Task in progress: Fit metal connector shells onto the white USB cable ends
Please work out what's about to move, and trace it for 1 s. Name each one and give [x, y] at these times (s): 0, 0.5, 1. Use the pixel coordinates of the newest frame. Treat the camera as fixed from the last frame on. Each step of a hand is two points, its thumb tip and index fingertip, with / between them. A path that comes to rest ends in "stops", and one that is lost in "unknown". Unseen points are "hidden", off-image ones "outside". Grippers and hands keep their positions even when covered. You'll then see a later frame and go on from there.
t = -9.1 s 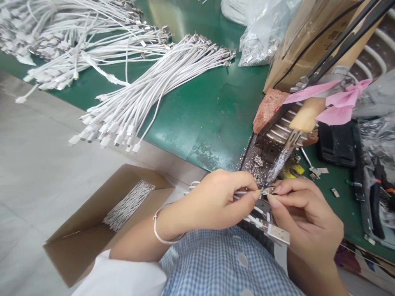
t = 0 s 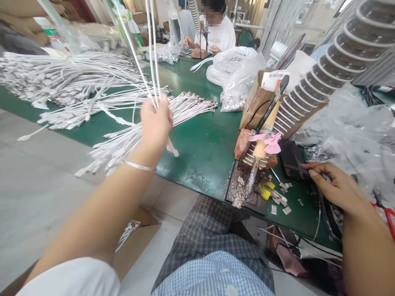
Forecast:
small bunch of white USB cables: [154, 97] [166, 126] [181, 187]
thin solder wire: [319, 215] [319, 215] [257, 231]
left hand: [162, 93]/[162, 104] [176, 112]/[179, 125] [194, 185]/[200, 197]

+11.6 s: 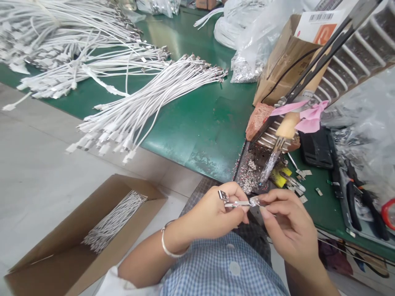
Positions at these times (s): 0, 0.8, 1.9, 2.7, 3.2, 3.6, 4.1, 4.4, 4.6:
small bunch of white USB cables: [238, 203] [241, 190] [242, 192] [242, 195] [245, 197] [244, 195] [240, 205] [246, 224] [244, 228]
thin solder wire: [260, 205] [262, 193] [262, 193] hidden hidden hidden [262, 198] [265, 214] [262, 216]
left hand: [248, 212]/[245, 211] [252, 201]/[248, 198] [250, 200]/[248, 198] [249, 204]/[248, 201] [253, 201]/[251, 201] [253, 201]/[250, 200] [247, 214]/[247, 211] [246, 231]/[246, 235] [250, 233]/[247, 237]
right hand: [265, 210]/[265, 215] [264, 200]/[265, 203] [262, 198]/[263, 202] [263, 204]/[264, 210] [263, 197]/[263, 201] [263, 198]/[264, 202] [263, 212]/[263, 217] [271, 230]/[270, 223] [262, 231]/[259, 231]

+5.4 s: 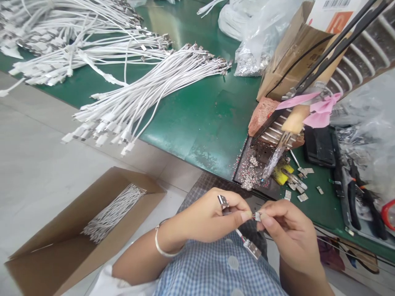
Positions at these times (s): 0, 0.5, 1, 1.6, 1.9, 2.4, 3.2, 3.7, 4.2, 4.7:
small bunch of white USB cables: [238, 222] [239, 217] [242, 213] [241, 206] [242, 206] [224, 202] [199, 170] [225, 195] [237, 196] [238, 193]
thin solder wire: hidden hidden hidden [272, 210] [268, 208] [318, 205] [304, 210] [295, 214] [265, 199] [261, 195]
left hand: [250, 215]/[248, 226] [249, 207]/[245, 217] [244, 203]/[245, 212] [243, 197]/[242, 207] [244, 198]/[243, 207] [233, 194]/[229, 203] [216, 164]/[205, 175] [238, 190]/[229, 196] [250, 191]/[243, 197] [246, 188]/[245, 193]
right hand: [264, 217]/[262, 223] [260, 209]/[259, 212] [259, 204]/[257, 202] [282, 207]/[278, 207] [275, 213]/[274, 211] [319, 208]/[328, 209] unknown

